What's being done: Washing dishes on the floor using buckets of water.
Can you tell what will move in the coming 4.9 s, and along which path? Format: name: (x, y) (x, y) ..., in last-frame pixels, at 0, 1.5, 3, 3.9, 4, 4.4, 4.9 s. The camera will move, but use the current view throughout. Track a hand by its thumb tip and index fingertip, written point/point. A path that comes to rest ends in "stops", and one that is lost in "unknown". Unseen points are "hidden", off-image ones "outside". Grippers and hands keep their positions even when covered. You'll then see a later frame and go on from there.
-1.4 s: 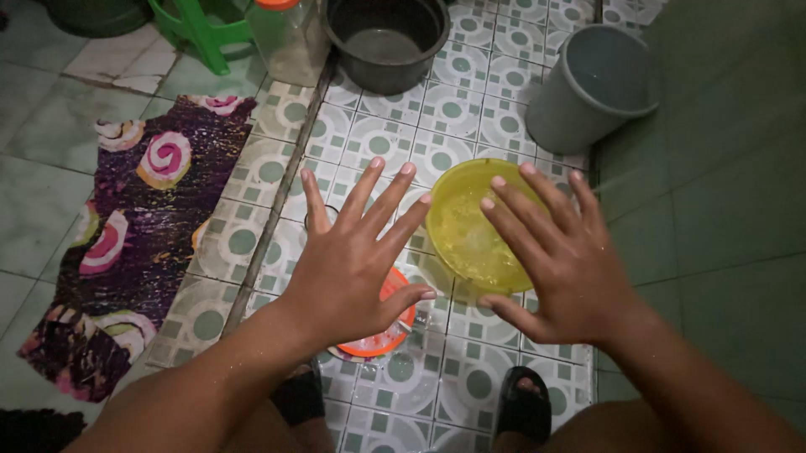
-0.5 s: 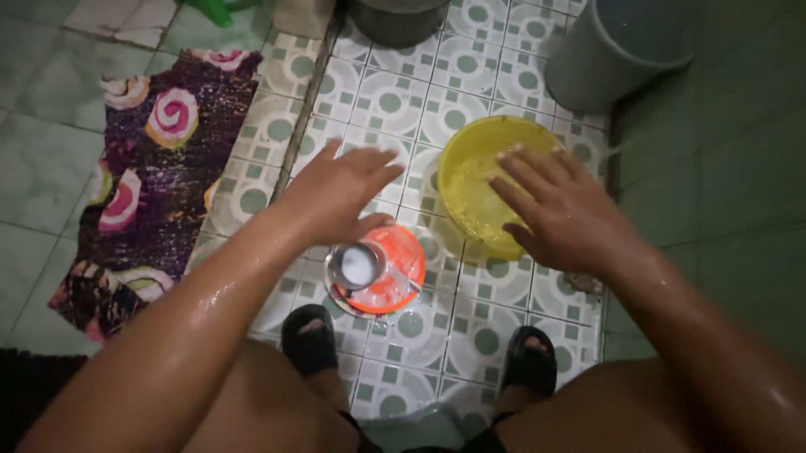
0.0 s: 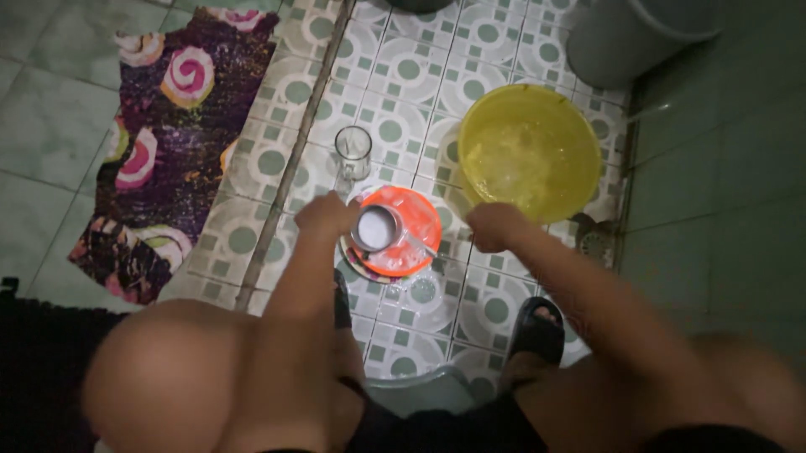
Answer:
small metal cup: (375, 228) (386, 229) (329, 227) (317, 238) stops
bunch of metal spoons: (419, 244) (423, 232) (396, 214) (354, 254) (353, 245) (380, 227) (398, 209)
left hand: (358, 206)/(334, 205) (368, 226)/(362, 217) (334, 214)/(326, 212) (368, 187)/(377, 175) (365, 183)/(372, 167) (379, 174)/(390, 172) (408, 204)/(412, 201)
right hand: (475, 241)/(479, 233) (434, 250)/(443, 246) (408, 238)/(406, 246) (384, 228)/(390, 225) (383, 223)/(388, 218) (386, 215)/(385, 207) (520, 186)/(513, 193)

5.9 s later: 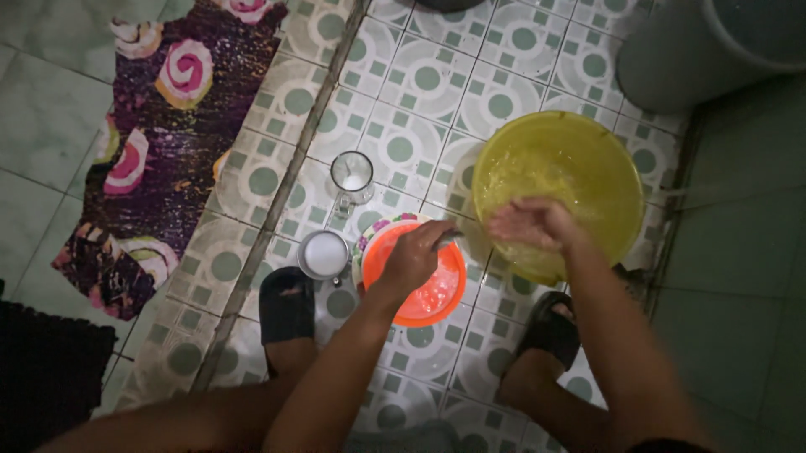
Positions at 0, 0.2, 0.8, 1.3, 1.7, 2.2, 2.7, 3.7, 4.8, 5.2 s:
bunch of metal spoons: (443, 237) (438, 230) (414, 243) (410, 218) (546, 202) (525, 206) (503, 211) stops
small clear plastic container: hidden hidden hidden (409, 280) (409, 280) (409, 280) (409, 280) (396, 261) (400, 244) (399, 246)
left hand: (437, 242)/(451, 224) (433, 231)/(450, 215) (414, 211)/(422, 204) (409, 208)/(404, 195) (368, 215)/(363, 205) (329, 242)/(310, 230) (357, 257)/(328, 238) (379, 251)/(388, 246) (378, 222)/(409, 228) (380, 224)/(411, 223)
right hand: (520, 200)/(500, 211) (462, 207)/(456, 227) (515, 203)/(499, 212) (425, 234)/(428, 229) (550, 222)/(551, 219) (484, 214)/(484, 206) (436, 261)/(434, 253) (526, 239)/(530, 252) (499, 216)/(475, 232) (476, 198)/(475, 203)

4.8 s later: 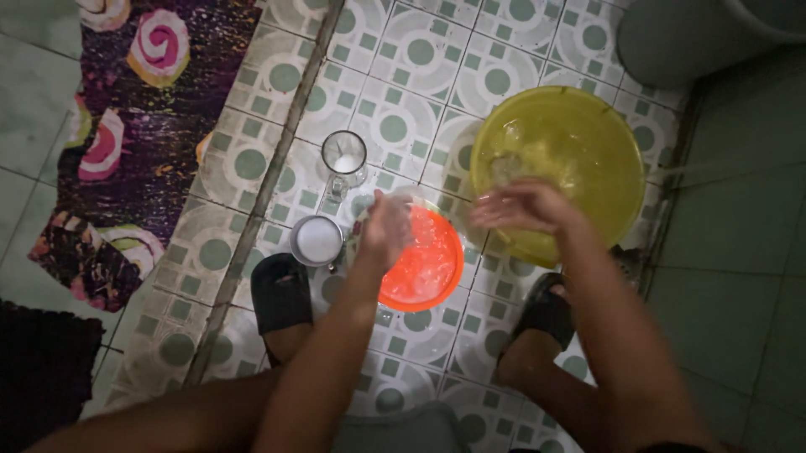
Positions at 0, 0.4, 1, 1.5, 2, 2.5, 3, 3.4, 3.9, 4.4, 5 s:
small clear plastic container: (399, 216) (398, 219) (463, 175) (542, 197) (526, 168) (543, 142) (522, 210) (540, 136) (548, 133) (518, 204) (575, 115)
left hand: (375, 194)/(408, 199) (377, 196)/(410, 194) (390, 194)/(431, 208) (416, 205)/(426, 204) (418, 206)/(428, 205) (417, 204)/(426, 201) (411, 205)/(421, 201) (415, 203)/(424, 200) (413, 201)/(422, 196) (409, 197)/(419, 194) (407, 191)/(417, 186)
right hand: (504, 184)/(479, 202) (481, 165)/(479, 171) (482, 170)/(489, 164) (548, 216)/(557, 193) (528, 179)/(524, 160) (562, 159)/(568, 133) (526, 215)/(523, 211) (529, 155)/(533, 132) (565, 128)/(567, 129) (523, 214)/(527, 210) (583, 95)/(584, 96)

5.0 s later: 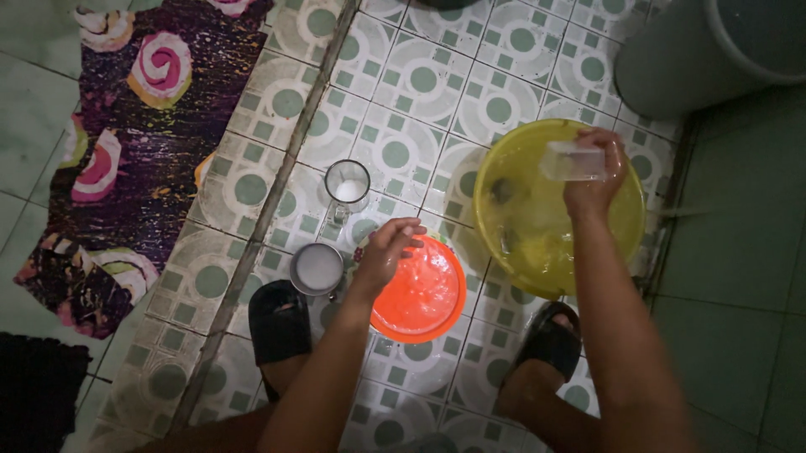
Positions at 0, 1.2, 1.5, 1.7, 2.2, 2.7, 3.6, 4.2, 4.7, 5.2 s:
bunch of metal spoons: (504, 211) (504, 211) (497, 211) (494, 214) (499, 215) (538, 175) (365, 294) (309, 316) (319, 283) (97, 347)
small clear plastic container: (573, 161) (402, 216) (404, 217) (403, 220) (399, 222) (406, 231) (360, 269) (308, 277) (303, 269) (95, 345)
left hand: (407, 228)/(416, 223) (375, 212)/(408, 206) (374, 214)/(407, 206) (375, 215)/(407, 208) (372, 212)/(405, 204) (378, 203)/(402, 181) (367, 205)/(389, 202) (341, 211)/(350, 204) (351, 207)/(338, 204) outside
right hand: (581, 142)/(582, 144) (516, 220)/(532, 215) (494, 235)/(500, 230) (486, 236)/(485, 233) (493, 238)/(503, 221) (538, 171)/(539, 165) (396, 251)/(400, 227) (389, 254)/(397, 237) (363, 287)/(375, 265) (160, 202)/(182, 182)

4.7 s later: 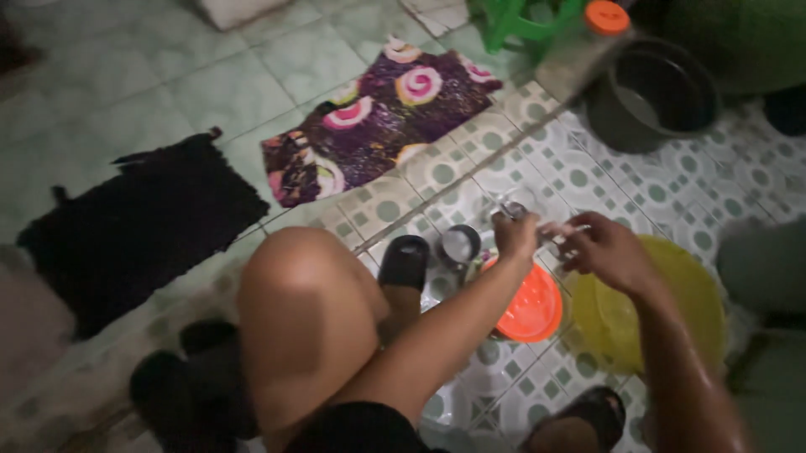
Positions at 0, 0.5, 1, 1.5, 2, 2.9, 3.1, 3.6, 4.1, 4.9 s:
bunch of metal spoons: (535, 224) (372, 192) (224, 163) (276, 226) (275, 236) (246, 238) stops
small clear plastic container: (516, 216) (365, 188) (221, 161) (277, 227) (277, 233) (272, 229) stops
purple swirl-patterned cloth: (375, 126) (375, 126) (375, 126) (375, 126) (375, 126) (371, 138) (391, 132) (405, 93) (419, 92) (419, 92)
left hand: (531, 212)/(513, 209) outside/(377, 1) (241, 155)/(249, 161) (294, 237)/(289, 232) (284, 249)/(282, 244) (304, 201)/(289, 190) (359, 122)/(353, 120) (435, 91)/(433, 82) (519, 167)/(501, 150) (526, 261)/(547, 240)
right hand: (564, 240)/(563, 238) (586, 117)/(582, 118) (357, 173)/(360, 161) (364, 221)/(358, 211) (351, 217)/(349, 210) (363, 221)/(361, 215) (366, 215)/(366, 211) (391, 208)/(387, 200) (514, 202)/(510, 194) (601, 289)/(599, 280)

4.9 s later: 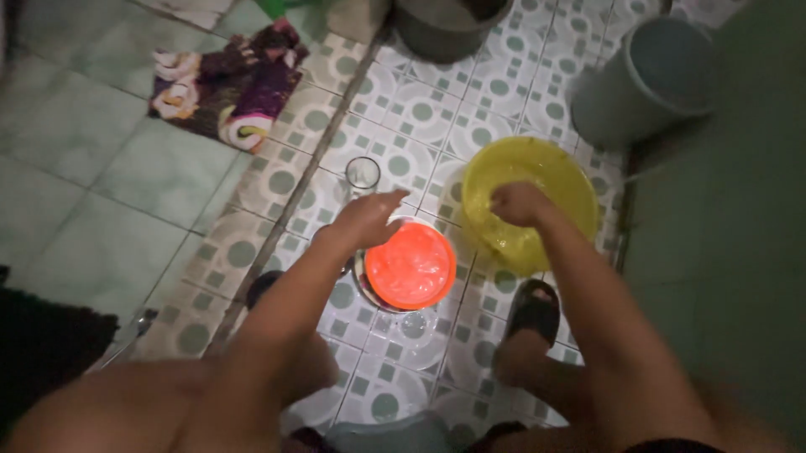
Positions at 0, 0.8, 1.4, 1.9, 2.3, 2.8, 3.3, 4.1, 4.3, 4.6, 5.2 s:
orange plastic bowl: (411, 264) (411, 264) (411, 264) (418, 272) (423, 243) (398, 267) (396, 265) (397, 255) (403, 252) (410, 245) (415, 248)
left hand: (403, 227)/(412, 195) (433, 222)/(430, 227) (421, 254)/(419, 257) (372, 260)/(364, 263) (361, 230)/(387, 265) (355, 238)/(372, 238) (358, 241)/(367, 243) (354, 235)/(366, 232) (352, 234)/(367, 232) (358, 227)/(382, 237) (373, 258)/(373, 228)
right hand: (494, 207)/(490, 198) (476, 220)/(479, 221) (435, 256)/(441, 261) (460, 276)/(464, 269) (471, 240)/(471, 235) (511, 256)/(510, 264) (436, 214)/(426, 213) (435, 231)/(432, 226) (435, 232)/(434, 223) (447, 244)/(442, 232) (512, 247)/(495, 252)

